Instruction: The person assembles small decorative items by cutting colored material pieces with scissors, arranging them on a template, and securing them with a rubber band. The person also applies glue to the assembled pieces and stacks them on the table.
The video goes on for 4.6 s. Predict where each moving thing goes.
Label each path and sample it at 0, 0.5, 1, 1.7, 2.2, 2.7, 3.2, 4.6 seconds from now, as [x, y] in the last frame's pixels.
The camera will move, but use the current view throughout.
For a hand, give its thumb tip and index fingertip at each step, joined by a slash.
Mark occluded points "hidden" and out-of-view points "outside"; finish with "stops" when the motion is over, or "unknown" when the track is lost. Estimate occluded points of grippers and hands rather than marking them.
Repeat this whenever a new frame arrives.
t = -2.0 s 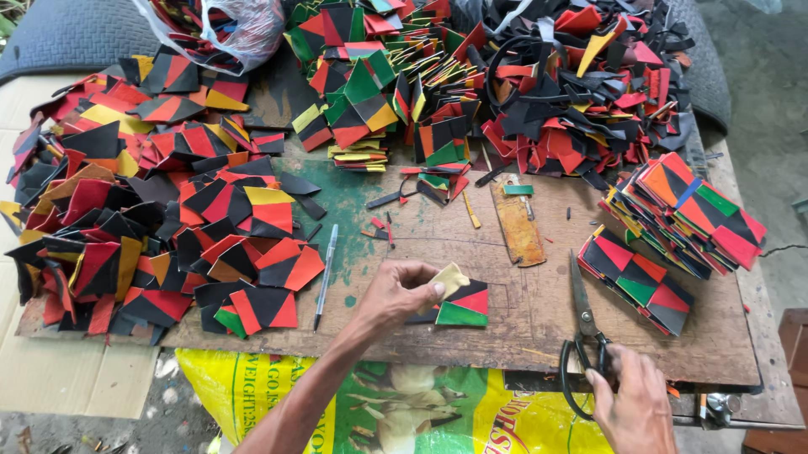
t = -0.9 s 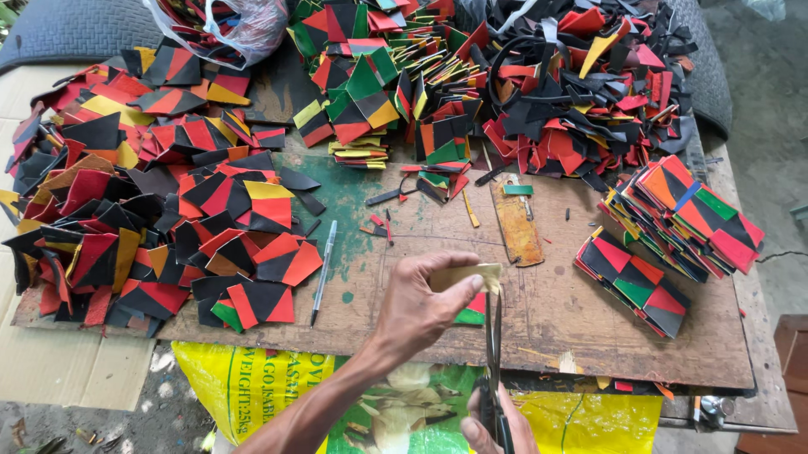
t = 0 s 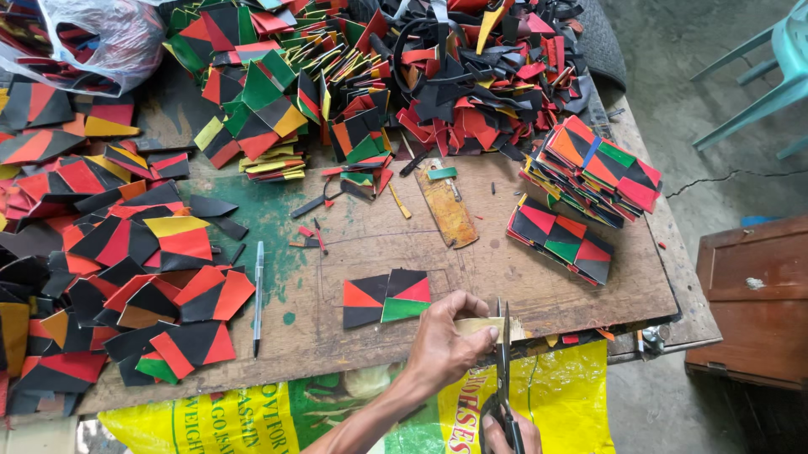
black-handled scissors: [502, 385] [504, 378] [459, 378] [442, 374] [450, 370] [450, 370] [451, 370] [471, 370]
cream leather piece: [486, 329] [460, 302] [443, 295] [449, 297] [455, 298] [456, 298] [458, 299] [476, 318]
left hand: [494, 329]/[485, 318] [453, 309]/[450, 297] [443, 308]/[442, 276] [446, 308]/[442, 276] [452, 310]/[447, 278] [452, 309]/[448, 279] [455, 310]/[451, 281] [471, 328]/[472, 301]
right hand: [490, 421]/[485, 415] [484, 401]/[487, 419] [453, 417]/[456, 401] [445, 406]/[456, 399] [456, 400]/[463, 406] [467, 419]/[463, 413] [470, 410]/[473, 426] [473, 398]/[471, 413]

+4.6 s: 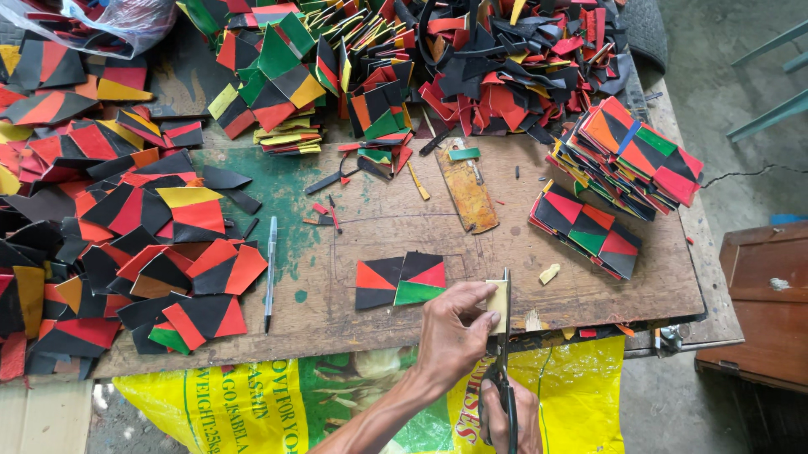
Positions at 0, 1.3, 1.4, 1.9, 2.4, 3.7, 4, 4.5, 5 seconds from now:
black-handled scissors: [501, 363] [552, 303] [548, 300] [511, 298] stops
cream leather piece: [497, 305] [466, 278] [466, 278] [466, 278] [471, 270] [459, 275] [459, 277] [448, 279] [448, 279]
green, red and black patchwork piece: [422, 279] [422, 279] [422, 279] [443, 282] [438, 280] [437, 281] [414, 282] stops
left hand: [492, 315]/[494, 288] [454, 259]/[464, 222] [442, 270]/[461, 232] [436, 304]/[444, 277] [433, 303]/[440, 277] [431, 303]/[441, 275] [415, 287]/[408, 257] [307, 307]/[299, 300] [309, 300]/[302, 293]
right hand: [488, 384]/[484, 399] [537, 332]/[569, 315] [535, 338]/[562, 316] [472, 315]/[471, 273] [479, 299]/[472, 249] [467, 302]/[458, 269] [467, 305]/[460, 272] [473, 266]/[466, 251] [463, 223]/[446, 199]

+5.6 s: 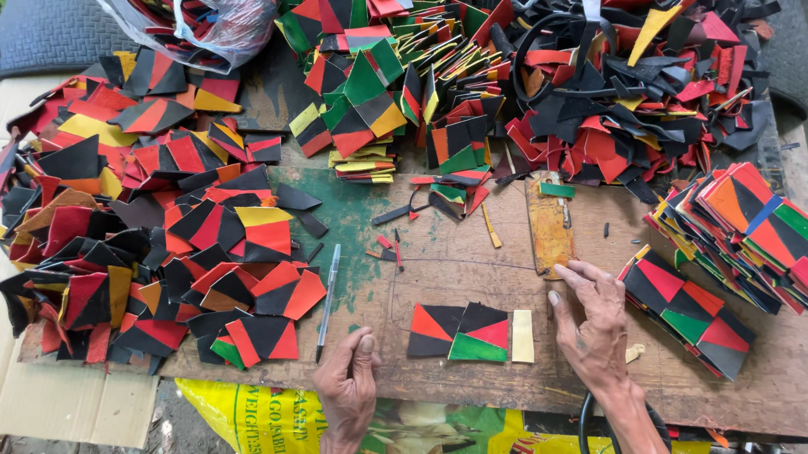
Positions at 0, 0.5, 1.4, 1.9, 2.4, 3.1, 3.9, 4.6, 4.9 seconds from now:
green, red and black patchwork piece: [481, 333] [481, 333] [483, 335] [493, 334] [496, 336] [498, 332] [490, 331] [492, 337] [495, 338]
left hand: [370, 339]/[370, 328] [384, 350]/[372, 328] [468, 383]/[480, 331] [479, 365]/[494, 336] [494, 360]/[503, 315] [487, 307]/[489, 308] [439, 328]/[444, 296] [434, 364]/[440, 316] [376, 316]/[383, 298]
right hand: [554, 296]/[560, 266] [556, 304]/[558, 284] [528, 356]/[525, 337] [525, 357]/[523, 335] [531, 356]/[517, 327] [528, 352]/[530, 339] [515, 358]/[513, 337] [515, 363]/[499, 333] [611, 296]/[609, 277]

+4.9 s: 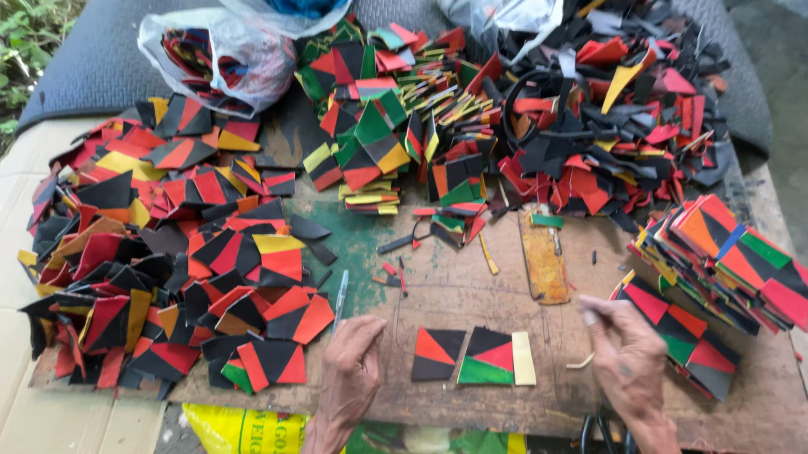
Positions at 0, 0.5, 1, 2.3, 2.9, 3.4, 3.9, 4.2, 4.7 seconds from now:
thin red and blue strip: hidden hidden hidden hidden hidden hidden [402, 259] [459, 313] [462, 339]
left hand: [374, 336]/[381, 318] [375, 304]/[379, 273] [380, 332]/[376, 321] [303, 282]/[305, 269] [219, 93]/[222, 73] [179, 117]/[196, 131] [393, 319]/[404, 320] [442, 352]/[449, 352] [453, 374]/[456, 386]
right hand: [587, 314]/[584, 297] [553, 301]/[548, 283] [529, 192]/[529, 188] [354, 287]/[353, 282] [354, 276]/[355, 272] [360, 273]/[362, 268] [425, 272]/[415, 269] [469, 303]/[473, 303] [485, 354]/[485, 345]

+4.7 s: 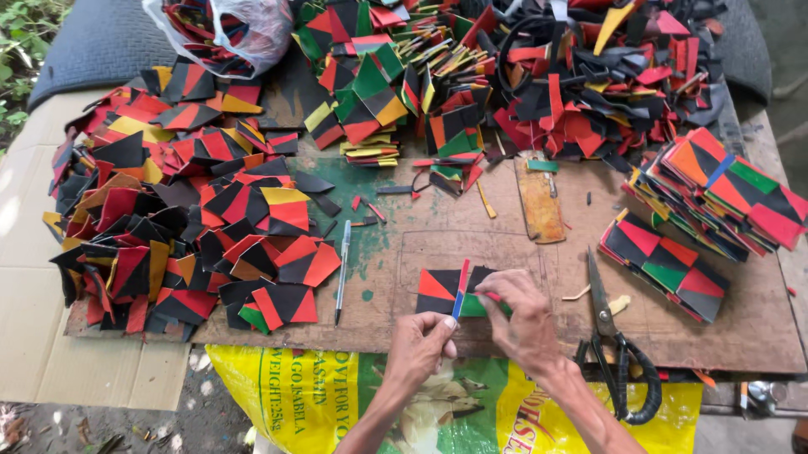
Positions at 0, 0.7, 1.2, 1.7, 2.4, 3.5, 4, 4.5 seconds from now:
worn orange-brown rectangular template: [540, 201] [540, 201] [540, 201] [540, 201] [540, 201] [655, 224] [443, 274] [454, 293]
left hand: [453, 322]/[456, 334] [446, 309]/[441, 328] [423, 291]/[414, 284] [430, 294]/[420, 286] [411, 291]/[395, 270] [398, 282]/[393, 272] [408, 269]/[405, 252] [419, 283]/[414, 267]
right hand: [482, 298]/[481, 289] [482, 311]/[468, 293] [464, 319]/[465, 297] [460, 318]/[463, 286] [543, 301]/[542, 286] [692, 245]/[701, 222] [548, 298]/[546, 269] [545, 324]/[540, 288]

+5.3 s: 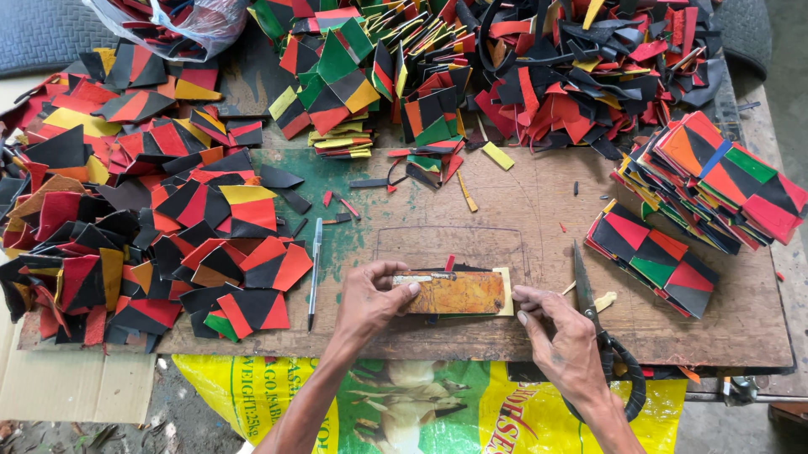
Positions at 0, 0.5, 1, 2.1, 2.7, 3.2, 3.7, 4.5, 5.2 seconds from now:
worn orange-brown rectangular template: [448, 293] [455, 294] [452, 295] [435, 296] [431, 296] stops
left hand: [415, 287]/[409, 270] [420, 288]/[409, 274] [419, 290]/[409, 277] [393, 328]/[386, 278] [389, 325]/[385, 279] [394, 323]/[385, 312] [388, 315]/[388, 298] [383, 307]/[380, 259] [388, 304]/[379, 261]
right hand: [522, 317]/[519, 290] [519, 319]/[517, 288] [520, 324]/[496, 296] [461, 311]/[447, 288] [459, 308]/[435, 289] [444, 310]/[435, 284] [447, 311]/[438, 285] [446, 324]/[437, 286] [445, 321]/[435, 288]

